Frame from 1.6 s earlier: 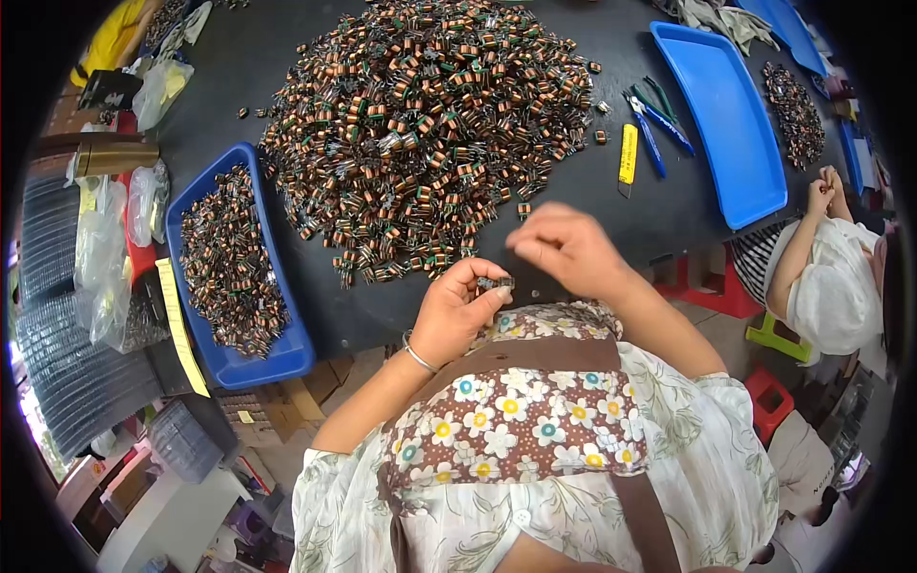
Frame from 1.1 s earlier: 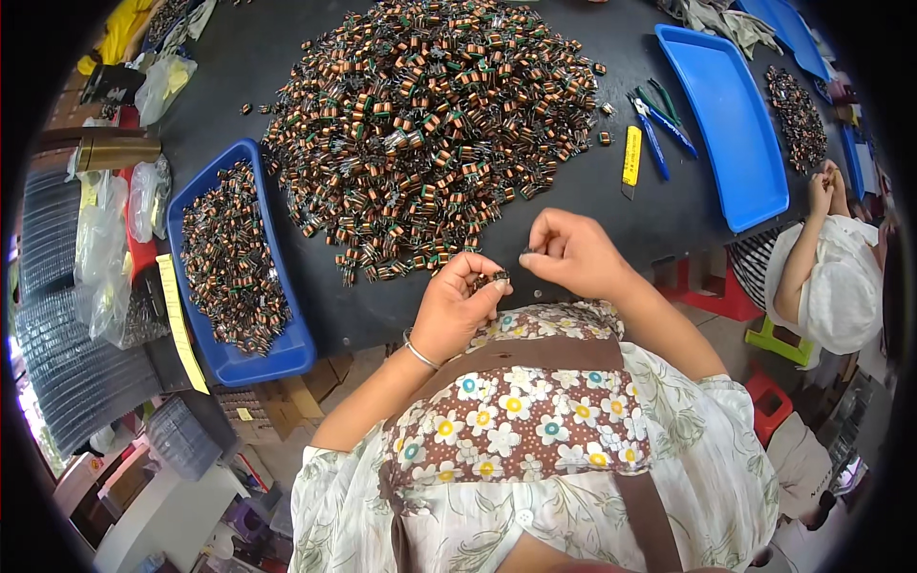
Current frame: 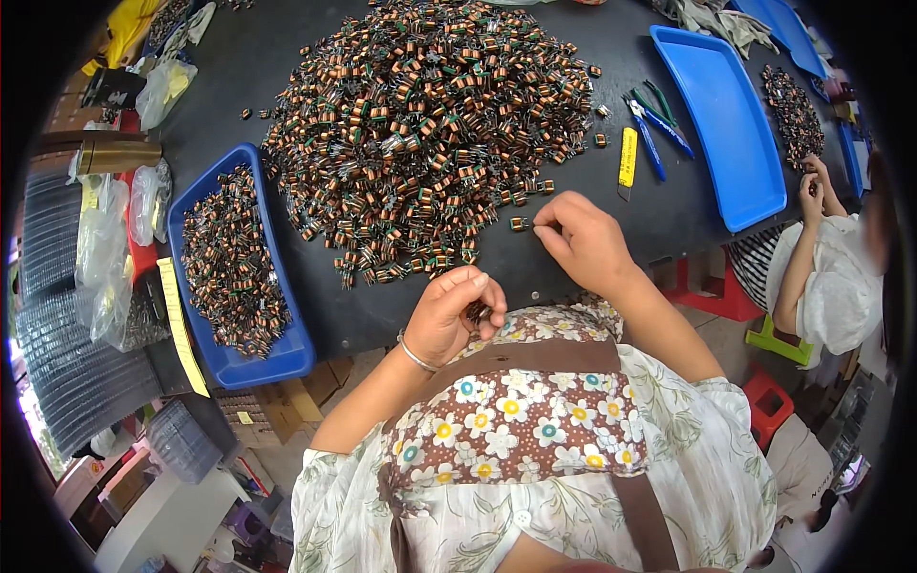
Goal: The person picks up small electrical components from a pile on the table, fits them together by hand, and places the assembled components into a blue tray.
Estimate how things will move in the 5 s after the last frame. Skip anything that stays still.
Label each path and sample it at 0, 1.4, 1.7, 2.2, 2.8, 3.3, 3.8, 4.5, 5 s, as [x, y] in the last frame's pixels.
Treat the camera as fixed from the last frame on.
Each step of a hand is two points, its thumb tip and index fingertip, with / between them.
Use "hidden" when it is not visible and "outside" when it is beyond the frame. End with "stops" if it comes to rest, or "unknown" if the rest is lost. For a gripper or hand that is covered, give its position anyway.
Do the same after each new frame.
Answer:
first bunch of copper coil components: [477, 311] [377, 218] [402, 216] [433, 242] [463, 283] [473, 282] [465, 281] [459, 311] [450, 318]
small copper coil component: [519, 223] [519, 223] [519, 223] [519, 223] [490, 259] hidden hidden hidden hidden
left hand: [479, 273]/[486, 298] [384, 219]/[385, 214] [408, 216]/[407, 212] [450, 245]/[445, 237] [485, 284]/[474, 276] [495, 285]/[487, 275] [484, 286]/[477, 278] [470, 274]/[485, 281] [471, 274]/[487, 290]
right hand: [544, 231]/[547, 222] [390, 214]/[392, 210] [426, 193]/[421, 180] [456, 237]/[457, 231] [502, 253]/[500, 242] [524, 192]/[520, 175] [508, 216]/[505, 198] [495, 273]/[490, 262] [514, 214]/[505, 203]

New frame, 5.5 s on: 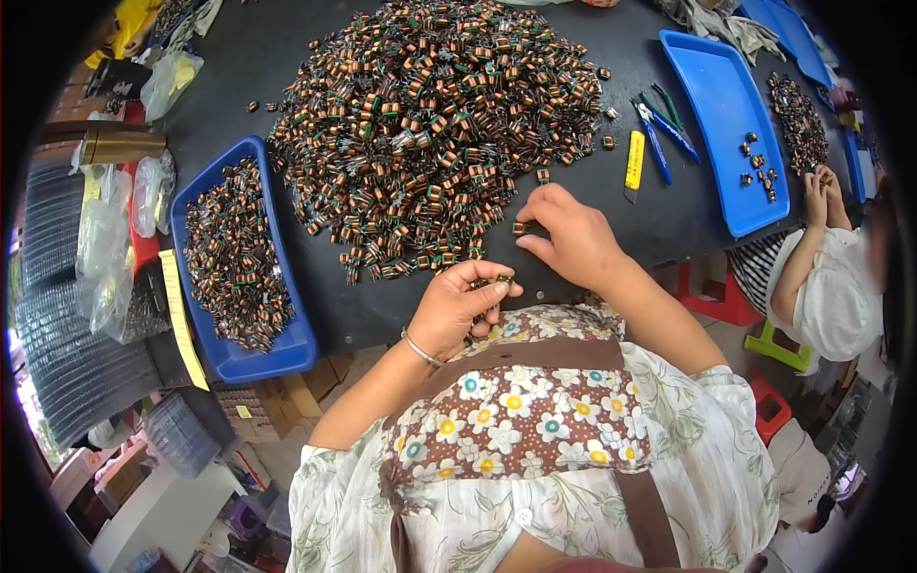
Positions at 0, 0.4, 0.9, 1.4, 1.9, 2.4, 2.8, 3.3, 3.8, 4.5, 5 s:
first bunch of copper coil components: [489, 286] [492, 277] [487, 284] [468, 270] [451, 293] [448, 290] [446, 295] hidden hidden hidden hidden
second bunch of copper coil components: hidden hidden hidden hidden hidden hidden hidden hidden hidden [397, 296] [494, 271]
small copper coil component: [543, 175] [543, 175] [543, 175] [543, 175] [543, 175] [543, 175] [513, 191] [526, 231] [492, 273] hidden hidden
left hand: [502, 283]/[508, 272] [505, 279]/[503, 272] [503, 286]/[499, 277] [485, 272]/[479, 262] [466, 295]/[461, 283] [472, 294]/[464, 287] [470, 298]/[459, 290] [194, 264]/[182, 251] [496, 287]/[496, 261] [401, 301]/[403, 287] [498, 280]/[500, 264]
right hand: [532, 236]/[530, 218] [527, 277]/[519, 264] [518, 215]/[514, 196] [499, 272]/[491, 255] [485, 262]/[481, 247] [475, 280]/[481, 279] [506, 204]/[514, 185] [532, 238]/[517, 226] [501, 279]/[492, 268] [450, 260]/[441, 231] [548, 247]/[549, 236]

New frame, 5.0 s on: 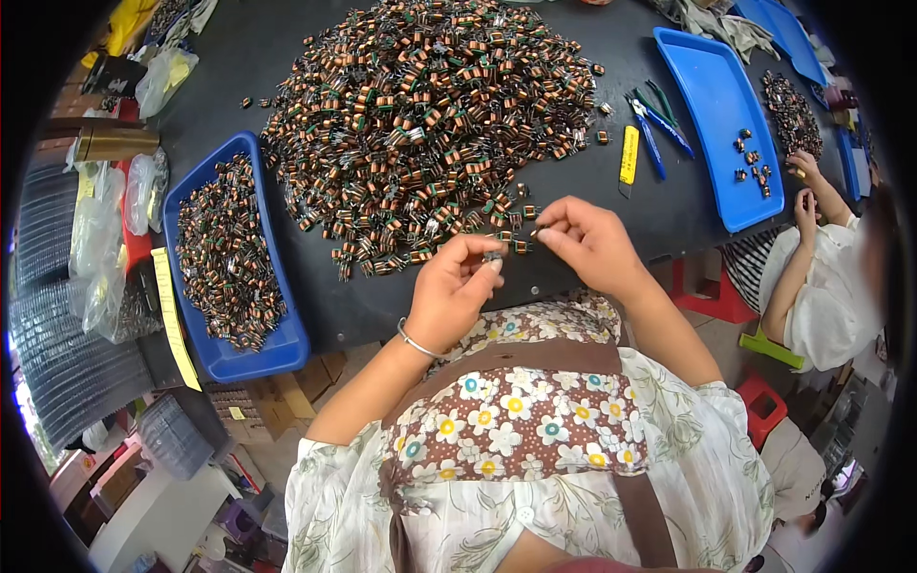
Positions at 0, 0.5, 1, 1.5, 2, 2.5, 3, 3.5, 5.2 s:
second bunch of copper coil components: [491, 258] [480, 283] [492, 264] [488, 261] [495, 261] [485, 256] [476, 259] [487, 271] [470, 284]
left hand: [496, 267]/[497, 250] [492, 290]/[497, 276] [502, 270]/[501, 256] [506, 266]/[501, 257] [512, 269]/[506, 258] [503, 263]/[496, 251] [497, 262]/[489, 252] [505, 277]/[498, 267] [487, 282]/[482, 271]
right hand: [547, 233]/[547, 222] [532, 225]/[532, 207] [523, 265]/[518, 252] [532, 243]/[536, 222] [538, 232]/[525, 222] [524, 252]/[520, 242] [521, 240]/[517, 224] [551, 190]/[550, 174] [501, 281]/[491, 268]

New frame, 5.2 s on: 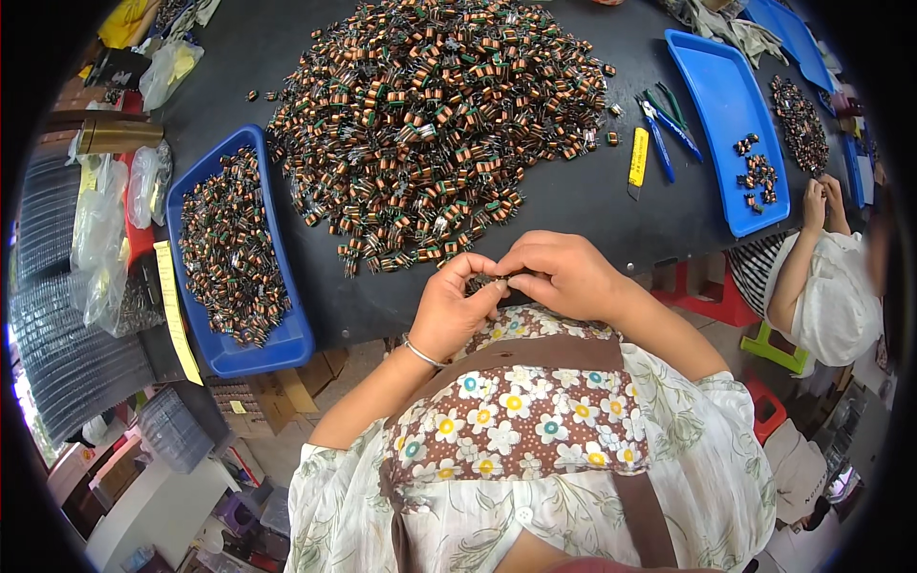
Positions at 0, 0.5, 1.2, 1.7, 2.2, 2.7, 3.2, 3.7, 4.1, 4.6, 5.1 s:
second bunch of copper coil components: [484, 284] [476, 279] [468, 274] [454, 274] [469, 290] [464, 284] [488, 314] [501, 313] [471, 313] [469, 310] [473, 317]
left hand: [502, 282]/[496, 271] [493, 276]/[485, 266] [482, 277]/[481, 264] [470, 273]/[465, 261] [494, 293]/[482, 280] [486, 291]/[484, 275] [494, 271]/[506, 296] [525, 289]/[525, 272] [476, 263]/[486, 290] [484, 271]/[498, 263] [497, 286]/[507, 282]
right hand: [516, 281]/[506, 268] [521, 231]/[517, 216] [506, 256]/[494, 249] [493, 259]/[490, 250] [495, 225]/[492, 208] [522, 241]/[525, 234] [547, 256]/[548, 243] [538, 268]/[544, 265] [522, 258]/[525, 239] [518, 260]/[528, 251] [517, 292]/[518, 288]

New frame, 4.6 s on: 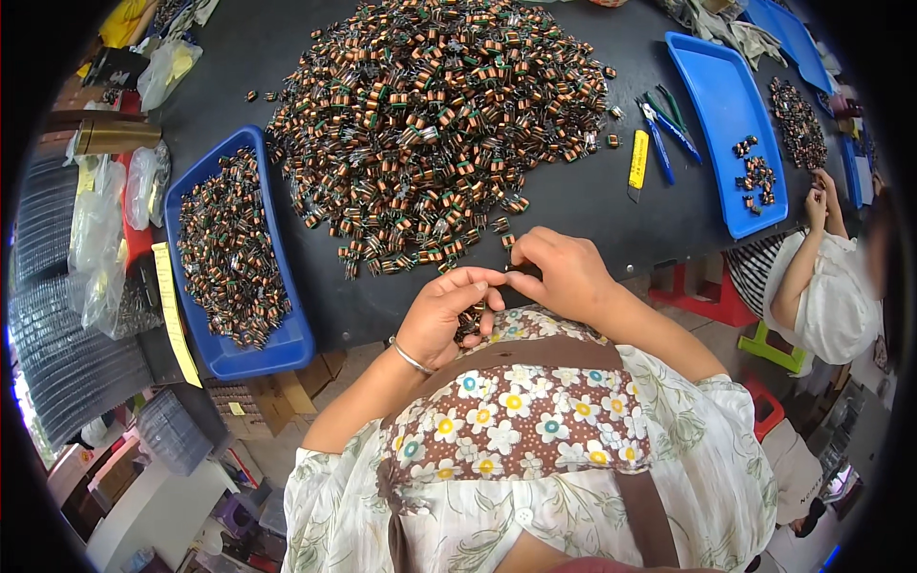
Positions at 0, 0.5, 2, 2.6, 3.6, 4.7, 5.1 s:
second bunch of copper coil components: [470, 321] [474, 329] [471, 287] [475, 278] [459, 332] hidden hidden
left hand: [485, 283]/[499, 274] [498, 299]/[508, 293] [485, 286]/[481, 277] [492, 279]/[485, 272] [465, 295]/[477, 320] [453, 261]/[480, 265] [478, 276]/[478, 251]
right hand: [519, 271]/[529, 263] [518, 305]/[520, 301] [518, 237]/[524, 225] [522, 221]/[526, 212] [514, 256]/[520, 242] [486, 265]/[484, 255] [494, 252]/[497, 237]

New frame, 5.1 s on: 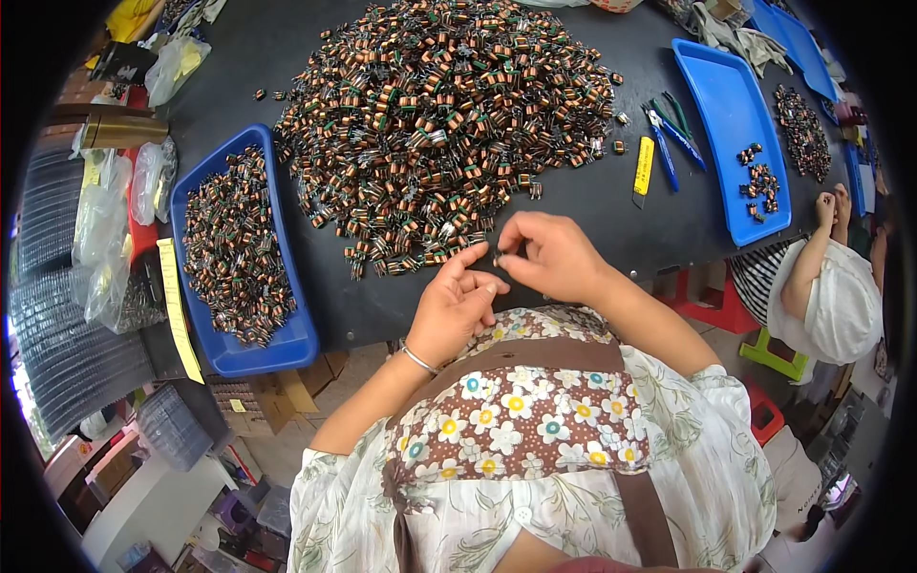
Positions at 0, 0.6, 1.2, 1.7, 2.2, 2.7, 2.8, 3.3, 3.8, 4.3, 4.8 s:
third bunch of copper coil components: hidden [484, 272] [479, 292] [495, 296] [507, 313] [500, 289] [497, 289] [504, 293] [501, 291] stops
small copper coil component: [619, 148] [619, 148] [619, 148] [619, 148] [636, 156] hidden hidden hidden hidden hidden hidden
left hand: [492, 282]/[491, 257] [490, 279]/[490, 263] [494, 296]/[491, 281] [501, 297]/[514, 284] [529, 322]/[529, 311] [517, 293]/[517, 284] [514, 292]/[512, 284] [522, 296]/[517, 287] [515, 294]/[508, 285] stops
right hand: [508, 259]/[511, 244] [514, 248]/[522, 229] [501, 223]/[498, 207] [518, 296]/[490, 284] [639, 167]/[640, 143] [563, 225]/[561, 208] [566, 223]/[565, 207] [545, 280]/[533, 264] [536, 294]/[530, 275] [539, 259]/[544, 241] [546, 246]/[537, 237]

